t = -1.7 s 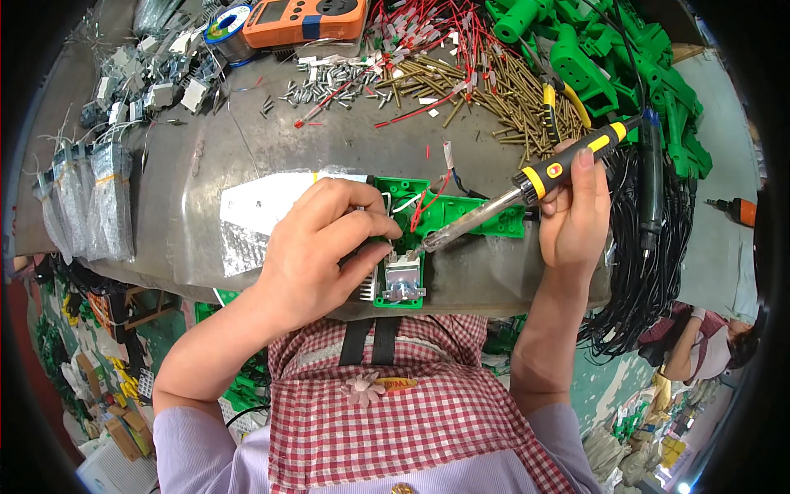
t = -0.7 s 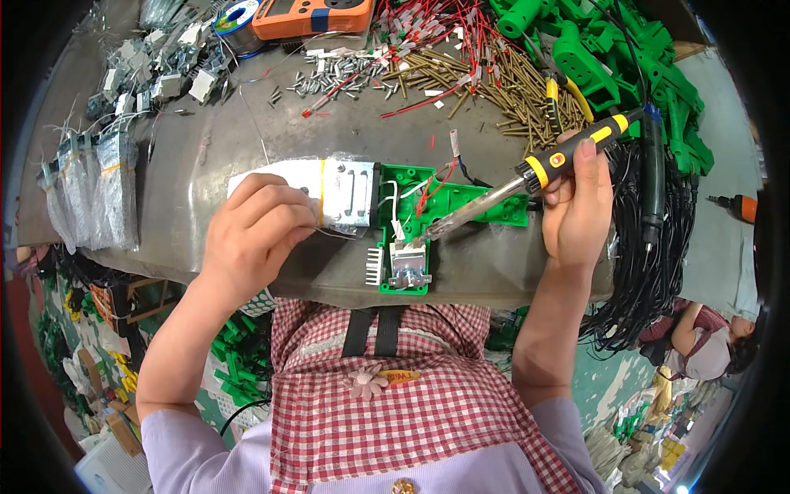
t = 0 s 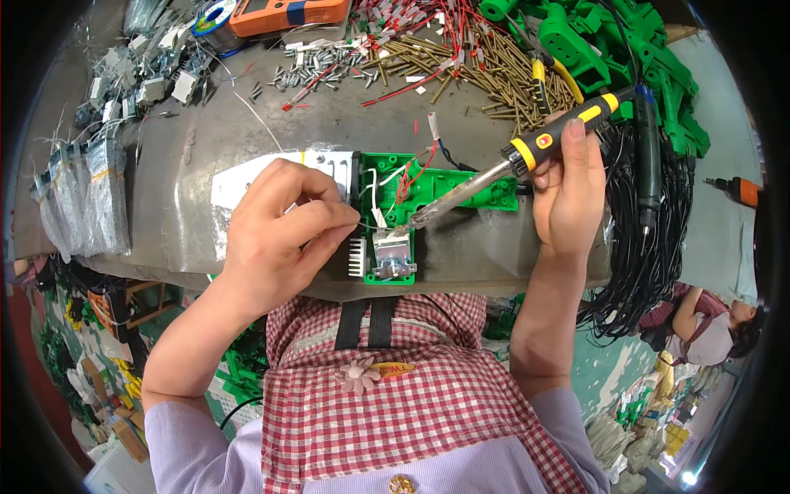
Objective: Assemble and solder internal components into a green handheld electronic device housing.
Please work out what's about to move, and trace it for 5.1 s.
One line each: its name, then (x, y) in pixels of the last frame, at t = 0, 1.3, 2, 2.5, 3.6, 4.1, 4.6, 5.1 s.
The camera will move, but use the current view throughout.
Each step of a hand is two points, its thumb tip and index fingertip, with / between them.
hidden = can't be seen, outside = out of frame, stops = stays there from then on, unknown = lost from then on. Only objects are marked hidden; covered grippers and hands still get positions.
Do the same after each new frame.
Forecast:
yellow and black soldering iron: (543, 142) (534, 150) (535, 143) (539, 142) (587, 47) outside hidden hidden
strand of solder wire: (264, 126) hidden (242, 126) stops
white-sleeved wire: (433, 127) (439, 126) (421, 131) (421, 131) (421, 131) (421, 131) (419, 127) (410, 119)
left hand: (341, 228)/(346, 217) (404, 138)/(415, 116) (376, 211)/(401, 198) (381, 214)/(389, 195) (388, 225)/(391, 210) (393, 228)/(397, 212) (388, 219)/(394, 206) (381, 222)/(389, 206)
right hand: (579, 122)/(555, 126) (562, 132)/(548, 132) (563, 122)/(545, 126) (573, 122)/(551, 127) (618, 55)/(609, 45) outside (434, 147)/(425, 138) (411, 125)/(415, 125)

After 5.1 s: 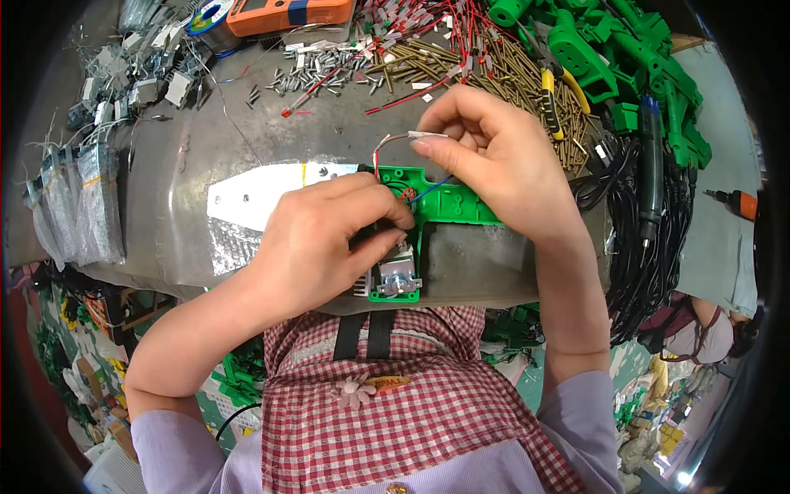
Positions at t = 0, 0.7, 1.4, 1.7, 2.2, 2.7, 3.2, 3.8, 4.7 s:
white-sleeved wire: (422, 135) (413, 141) (409, 145) (399, 152) (414, 150) (413, 159) (421, 170) (420, 178) (394, 185)
left hand: (386, 237)/(395, 221) (390, 232)/(396, 218) (395, 234)/(397, 221) (394, 229)/(401, 213) (386, 230)/(398, 214) (392, 171)/(397, 151) (391, 191)/(392, 163) (403, 199)/(392, 179) (374, 193)/(380, 175)
right hand: (421, 138)/(423, 137) (426, 136)/(427, 137) (427, 143)/(426, 142) (412, 147)/(406, 143) (432, 145)/(425, 141) (431, 159)/(429, 148) (434, 172)/(431, 165) (438, 176)/(434, 167) (420, 195)/(417, 182)

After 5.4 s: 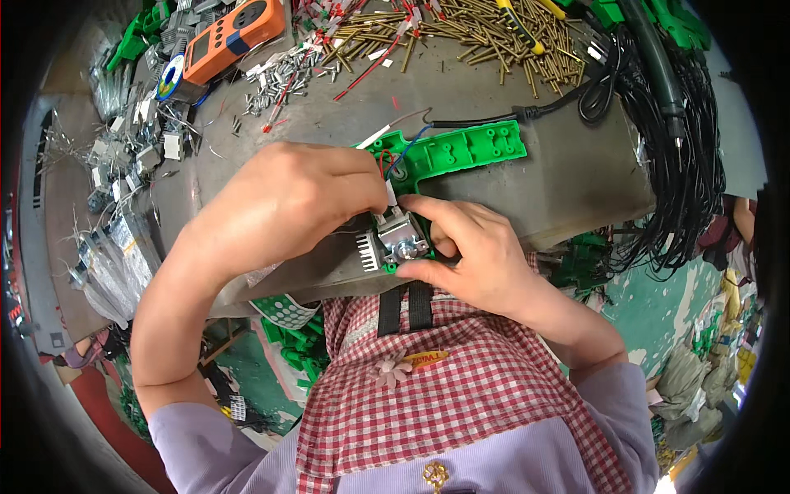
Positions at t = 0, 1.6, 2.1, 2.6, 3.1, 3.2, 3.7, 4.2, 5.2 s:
white-sleeved wire: (373, 137) (373, 137) (373, 137) (373, 137) (373, 137) (373, 137) (395, 174) (386, 189) (383, 186)
black power cord: (592, 93) (592, 93) (593, 99) (600, 124) (599, 122) stops
left hand: (349, 213)/(369, 203) (379, 230)/(385, 212) (452, 243)/(494, 197) (442, 259)/(465, 185) (419, 281)/(403, 242) (415, 277)/(394, 234) (412, 274)/(405, 231) (412, 272)/(401, 220) (406, 257)/(393, 213)
right hand: (407, 269)/(410, 208) (402, 277)/(419, 227) (532, 147)/(530, 122) (532, 175)/(534, 157) (470, 166)/(461, 156) (455, 150)/(445, 132) (398, 144)/(390, 136) (404, 188)/(392, 183) (395, 179)/(388, 175)

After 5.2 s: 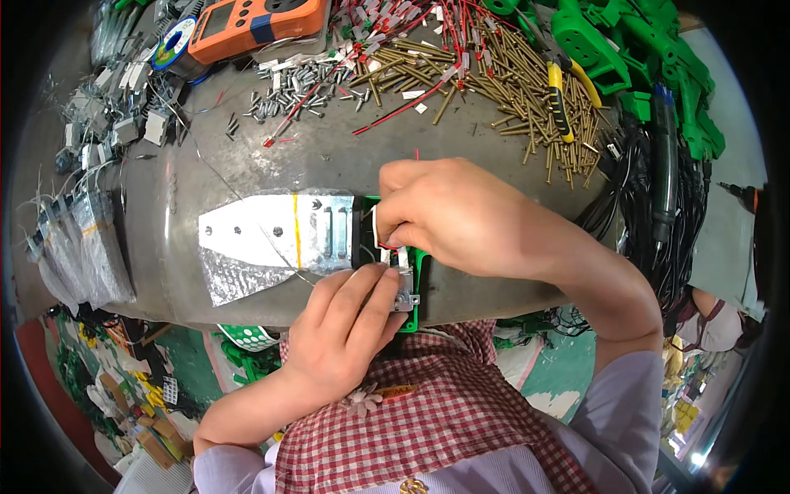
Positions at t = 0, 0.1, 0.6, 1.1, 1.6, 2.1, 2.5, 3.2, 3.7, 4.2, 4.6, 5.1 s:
left hand: (388, 311)/(389, 274) (390, 309)/(389, 271) (386, 311)/(387, 267) (384, 314)/(392, 265) (388, 311)/(387, 263) (389, 313)/(389, 266) (380, 319)/(393, 263) (384, 316)/(389, 264) (381, 315)/(387, 264) (375, 317)/(386, 263) (375, 316)/(382, 266) (371, 311)/(378, 267)
right hand: (398, 238)/(391, 231) (400, 240)/(395, 232) (404, 235)/(388, 204) (395, 231)/(395, 220) (401, 230)/(391, 217) (402, 245)/(383, 219) (398, 236)/(391, 219) (405, 244)/(387, 217) (403, 246)/(391, 220) (408, 241)/(411, 233) (598, 50)/(598, 33) (592, 17)/(589, 14)

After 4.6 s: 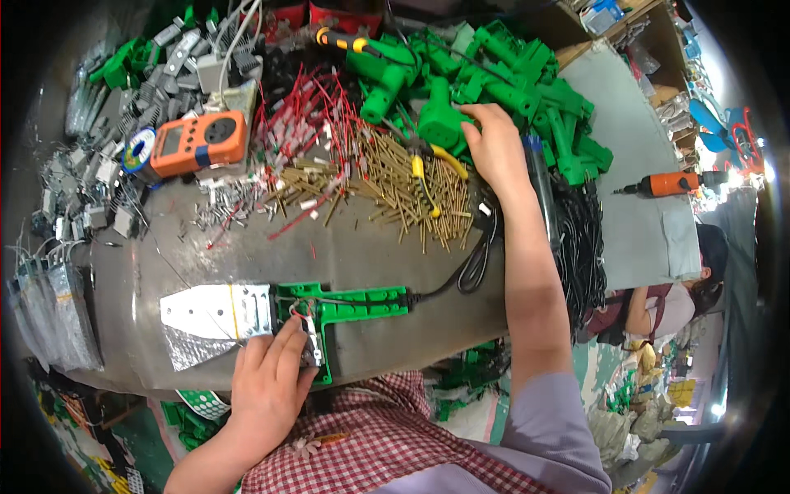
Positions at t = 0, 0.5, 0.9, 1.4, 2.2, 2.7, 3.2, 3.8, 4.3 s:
green device body with metal heating plate: (296, 306) (296, 309) (288, 308) (295, 307) (296, 311) (290, 315) (268, 316) (247, 323) (256, 329)
green housing cover: hidden hidden hidden (466, 105) (458, 303) (339, 330) (316, 322) (272, 341) (281, 344)
left hand: (306, 378)/(302, 335) (303, 375)/(300, 336) (292, 372)/(296, 334) (306, 370)/(303, 330) (309, 374)/(306, 332) (311, 369)/(301, 323) (317, 376)/(282, 316) (320, 371)/(279, 316) (312, 361)/(281, 310)
right hand: (463, 128)/(463, 112) (463, 97)/(462, 94) (370, 121)/(384, 106) (494, 123)/(491, 107) (431, 309)/(430, 256) (377, 323)/(361, 283) (366, 311)/(353, 269) (310, 356)/(306, 267) (307, 342)/(303, 258)

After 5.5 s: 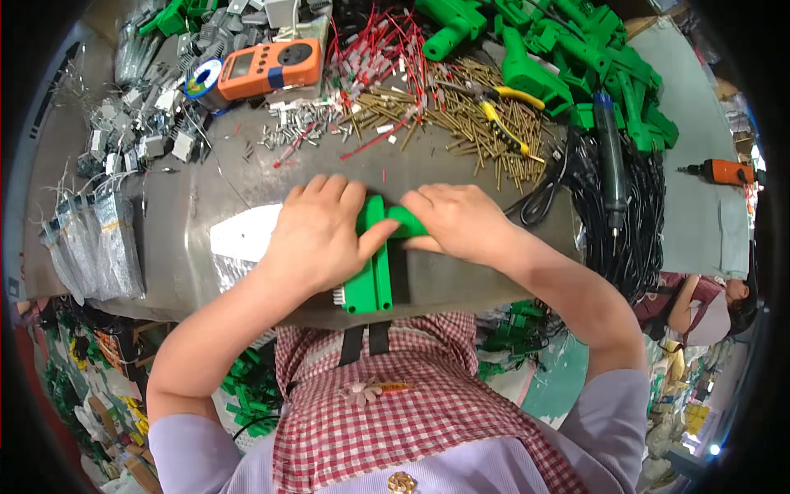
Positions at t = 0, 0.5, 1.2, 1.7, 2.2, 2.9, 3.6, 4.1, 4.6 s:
green device body with metal heating plate: (360, 235) (329, 231) (329, 231) (337, 233) (337, 238) (338, 228) stops
green housing cover: (375, 241) (357, 238) (357, 238) (364, 242) (358, 252) (369, 240) stops
small silver screw: hidden hidden (400, 241) (378, 220) (358, 201) stops
small silver screw: hidden hidden hidden hidden hidden (420, 144) (473, 203) (453, 205) (453, 205)
left hand: (389, 230)/(369, 192) (286, 171)/(282, 160) (266, 159)/(272, 142) (354, 327)/(371, 308) (365, 248)/(342, 199) (310, 151)/(325, 135) (441, 230)/(455, 201) (376, 159)/(381, 147) (370, 126)/(386, 103)
right hand: (413, 231)/(423, 206) (352, 142)/(349, 136) (408, 247)/(406, 239) (389, 252)/(384, 224) (366, 205)/(359, 183) (429, 157)/(428, 145) (475, 232)/(471, 213) (415, 144)/(410, 138) (469, 211)/(467, 196)

